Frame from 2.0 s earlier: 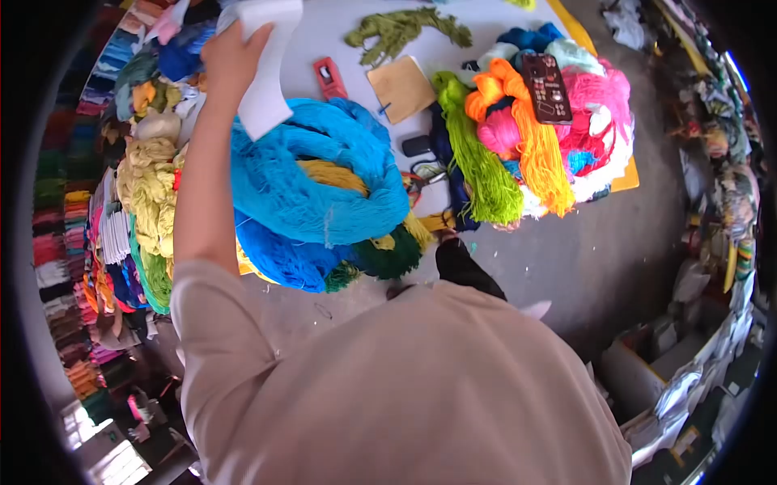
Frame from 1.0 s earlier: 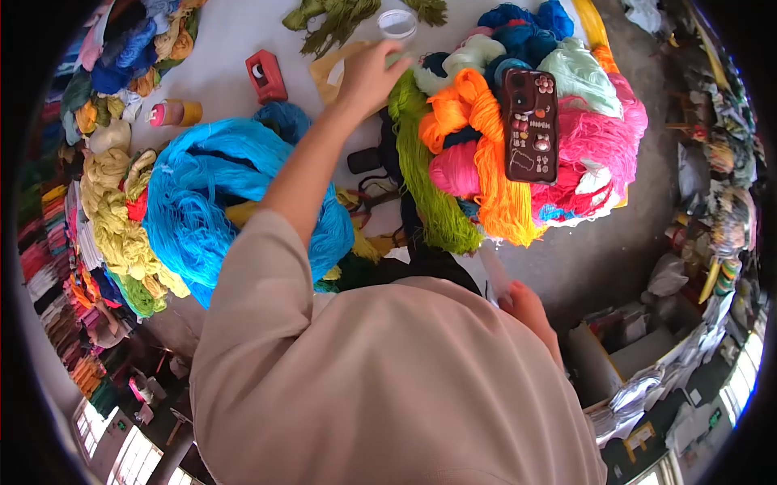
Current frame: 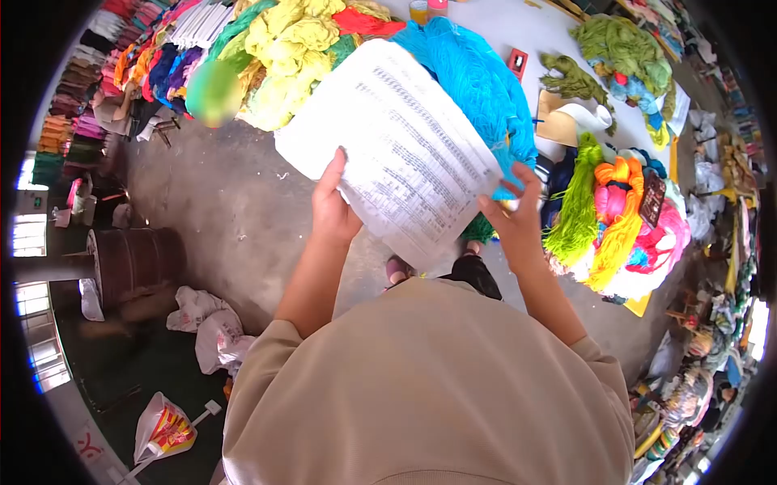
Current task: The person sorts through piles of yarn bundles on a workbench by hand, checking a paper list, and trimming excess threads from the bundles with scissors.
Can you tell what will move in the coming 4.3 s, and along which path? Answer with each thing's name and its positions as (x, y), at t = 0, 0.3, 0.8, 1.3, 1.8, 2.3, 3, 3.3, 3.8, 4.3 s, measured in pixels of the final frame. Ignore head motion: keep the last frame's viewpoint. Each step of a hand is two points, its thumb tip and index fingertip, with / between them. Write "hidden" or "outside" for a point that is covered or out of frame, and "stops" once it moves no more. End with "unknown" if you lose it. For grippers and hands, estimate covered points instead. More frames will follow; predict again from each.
printed paper list: (391, 148) (374, 169) (405, 241) (415, 238) (414, 212) (287, 194) (181, 197) (181, 160) (199, 83) (262, 34)
red-handled scissors: (514, 193) (514, 193) (514, 193) (524, 216) (590, 199) (614, 125) (255, 129) (223, 73) (235, 53) (213, 71)
left hand: (337, 153)/(361, 136) (316, 193)/(285, 182) (398, 253)/(393, 250) (415, 251)/(408, 254) (393, 234)/(388, 232) (243, 234)/(244, 226) (140, 218)/(143, 213) (147, 171)/(148, 167) (160, 82)/(163, 78) (224, 17)/(228, 17)
right hand: (481, 198)/(515, 169) (456, 193)/(469, 153) (533, 204)/(532, 196) (542, 219)/(540, 216) (580, 196)/(578, 180) (602, 109)/(595, 93) (237, 131)/(238, 121) (211, 73)/(218, 60) (226, 53)/(228, 45) (212, 68)/(217, 62)

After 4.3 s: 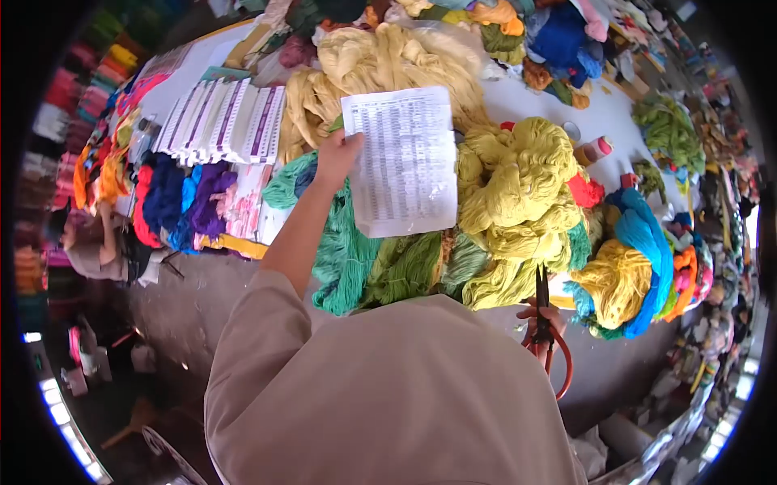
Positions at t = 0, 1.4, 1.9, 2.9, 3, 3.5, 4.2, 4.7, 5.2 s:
red-handled scissors: (544, 327) (484, 288) (469, 292) (531, 304) (542, 296) (564, 284) (591, 308) (711, 299) (399, 400)
yellow yarn skein: (524, 179) (524, 179) (524, 179) (524, 179) (524, 179) (524, 179) (540, 167) (625, 171) (373, 382)
left hand: (361, 137)/(362, 134) (307, 142)/(332, 136) (307, 201)/(325, 207) (344, 203)/(362, 203) (350, 194)/(367, 196) (350, 181)/(357, 185) (535, 168)/(560, 164) unknown
right hand: (530, 319)/(539, 310) (473, 301)/(478, 278) (464, 310)/(460, 290) (522, 324)/(515, 305) (527, 316)/(529, 296) (549, 282)/(555, 276) (579, 309)/(583, 300) (672, 315)/(716, 273) (389, 417)/(384, 397)

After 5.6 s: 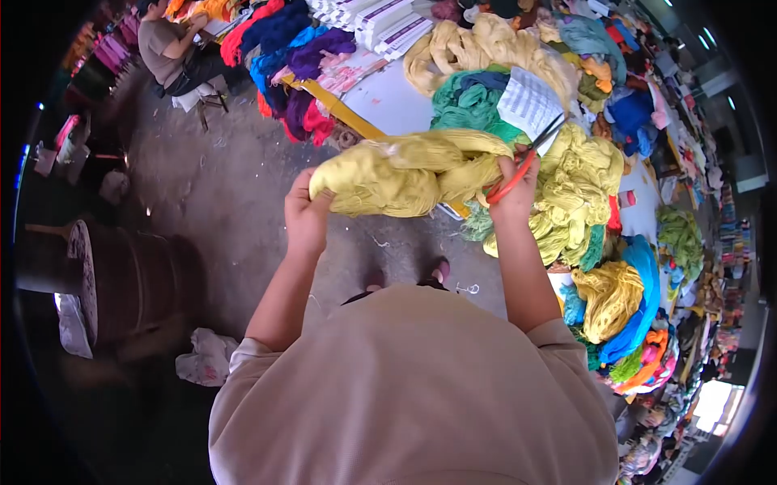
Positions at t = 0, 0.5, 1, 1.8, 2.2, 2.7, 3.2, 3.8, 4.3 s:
red-handled scissors: (526, 158) (491, 156) (550, 67) (448, 230) (380, 219) (381, 219) (409, 185) (454, 188) (535, 208)
yellow yarn skein: (407, 173) (344, 142) (395, 127) (335, 169) (318, 156) (321, 161) (367, 168) (353, 146) (371, 158)
left hand: (333, 189)/(333, 171) (281, 123)/(315, 93) (325, 154)/(327, 135) (231, 111)/(253, 101) (251, 106)/(271, 106) (254, 104)/(273, 111) (304, 107)/(340, 110) (284, 105)/(340, 82) (413, 173)/(430, 96)
right hand: (500, 155)/(521, 145) (447, 169)/(477, 140) (494, 76)/(522, 44) (429, 248)/(434, 212) (375, 250)/(365, 228) (373, 244)/(367, 231) (396, 205)/(393, 192) (412, 219)/(419, 189) (482, 216)/(523, 169)

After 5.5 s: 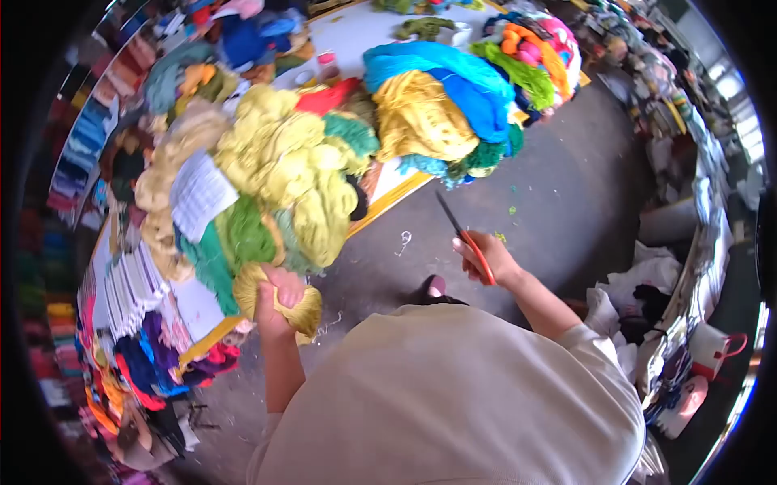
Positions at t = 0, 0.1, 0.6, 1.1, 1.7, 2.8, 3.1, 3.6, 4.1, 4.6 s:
red-handled scissors: (466, 239) (499, 233) (560, 127) (458, 38) hidden hidden hidden hidden hidden hidden
yellow yarn skein: (279, 299) (305, 271) (395, 141) (402, 109) (551, 208) (694, 360) (686, 352) (687, 350) (700, 358) (655, 384)
large shears with cloth-wrapped handles: hidden hidden hidden hidden hidden hidden hidden (680, 389) (686, 393) (634, 409)
left hand: (259, 280)/(276, 285) (272, 244)/(287, 255) (384, 121)/(390, 134) (416, 104)/(417, 112) (539, 181)/(536, 190) (686, 376)/(690, 384) (680, 366)/(683, 369) (682, 362)/(685, 367) (701, 362)/(688, 375) (650, 371)/(642, 390)
right hand: (453, 244)/(459, 250) (488, 239)/(492, 238) (552, 130)/(559, 127) (463, 45)/(459, 37) (378, 119)/(367, 119) (662, 389)/(662, 390) (656, 384)/(655, 386) (677, 402)/(678, 402) (680, 385)/(678, 391) (638, 391)/(624, 418)

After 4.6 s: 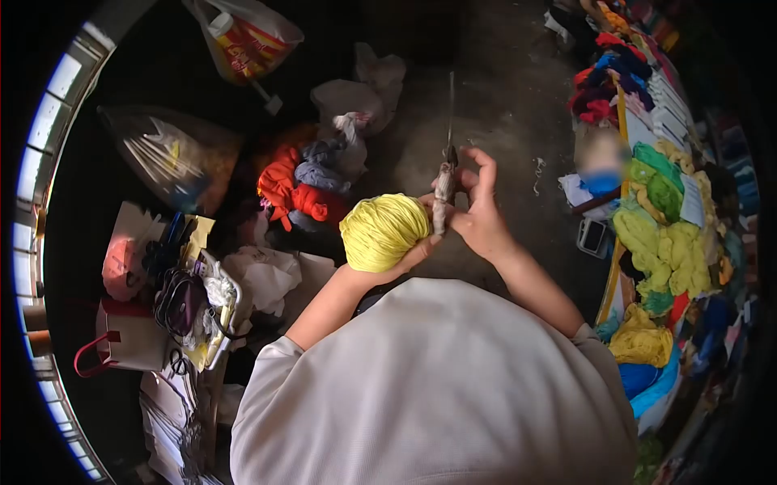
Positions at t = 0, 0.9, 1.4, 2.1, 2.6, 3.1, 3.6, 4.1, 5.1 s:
yellow yarn skein: (384, 232) (614, 62) (644, 76) (666, 81) (672, 88) (673, 93) (675, 97) (677, 94) (674, 117)
large shears with cloth-wrapped handles: (447, 170) (655, 122) (646, 112) (663, 101) (668, 104) (669, 107) (670, 109) (683, 116) (705, 91)
left hand: (437, 245)/(437, 208) (589, 17)/(608, 32) (633, 49)/(656, 71) (663, 62)/(677, 84) (671, 73)/(684, 93) (671, 77)/(684, 94) (675, 84)/(688, 103) (681, 80)/(690, 103) (676, 124)/(684, 130)
right hand: (434, 206)/(462, 153) (635, 120)/(650, 107) (643, 113)/(640, 104) (658, 99)/(659, 95) (659, 99)/(664, 100) (663, 98)/(664, 105) (662, 104)/(667, 104) (678, 113)/(686, 110) (698, 83)/(701, 85)

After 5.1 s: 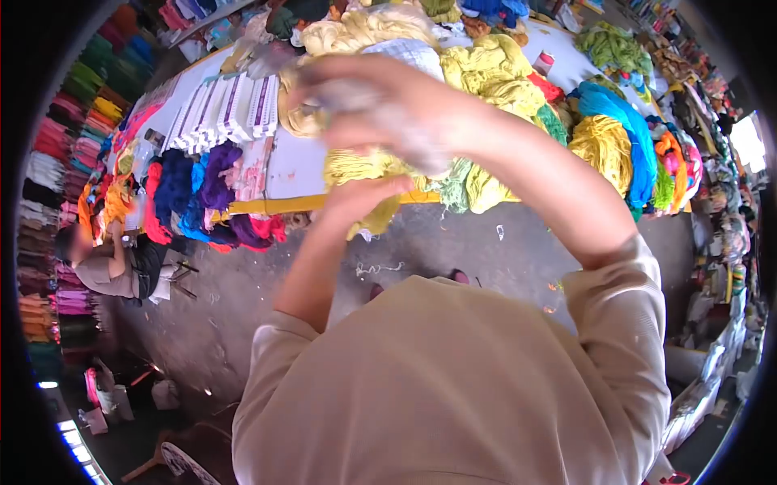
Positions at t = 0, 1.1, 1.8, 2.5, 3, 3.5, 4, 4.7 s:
yellow yarn skein: (364, 176) (310, 159) (311, 165) (312, 185) (299, 177) (337, 171) (278, 184) (293, 194)
large shears with cloth-wrapped handles: (340, 97) (374, 185) (371, 186) (364, 195) (398, 158) (437, 136) (441, 174) (386, 219)
left hand: (398, 179)/(374, 138) (276, 153)/(320, 163) (295, 153)/(330, 173) (292, 169)/(326, 186) (303, 158)/(333, 163) (364, 167)/(357, 120) (212, 178)/(251, 122) (231, 172)/(285, 119)
right hand: (325, 136)/(298, 107) (368, 200)/(362, 202) (371, 192)/(370, 210) (367, 192)/(361, 218) (405, 153)/(378, 163) (407, 191)/(397, 121) (423, 197)/(411, 159) (381, 242)/(375, 224)

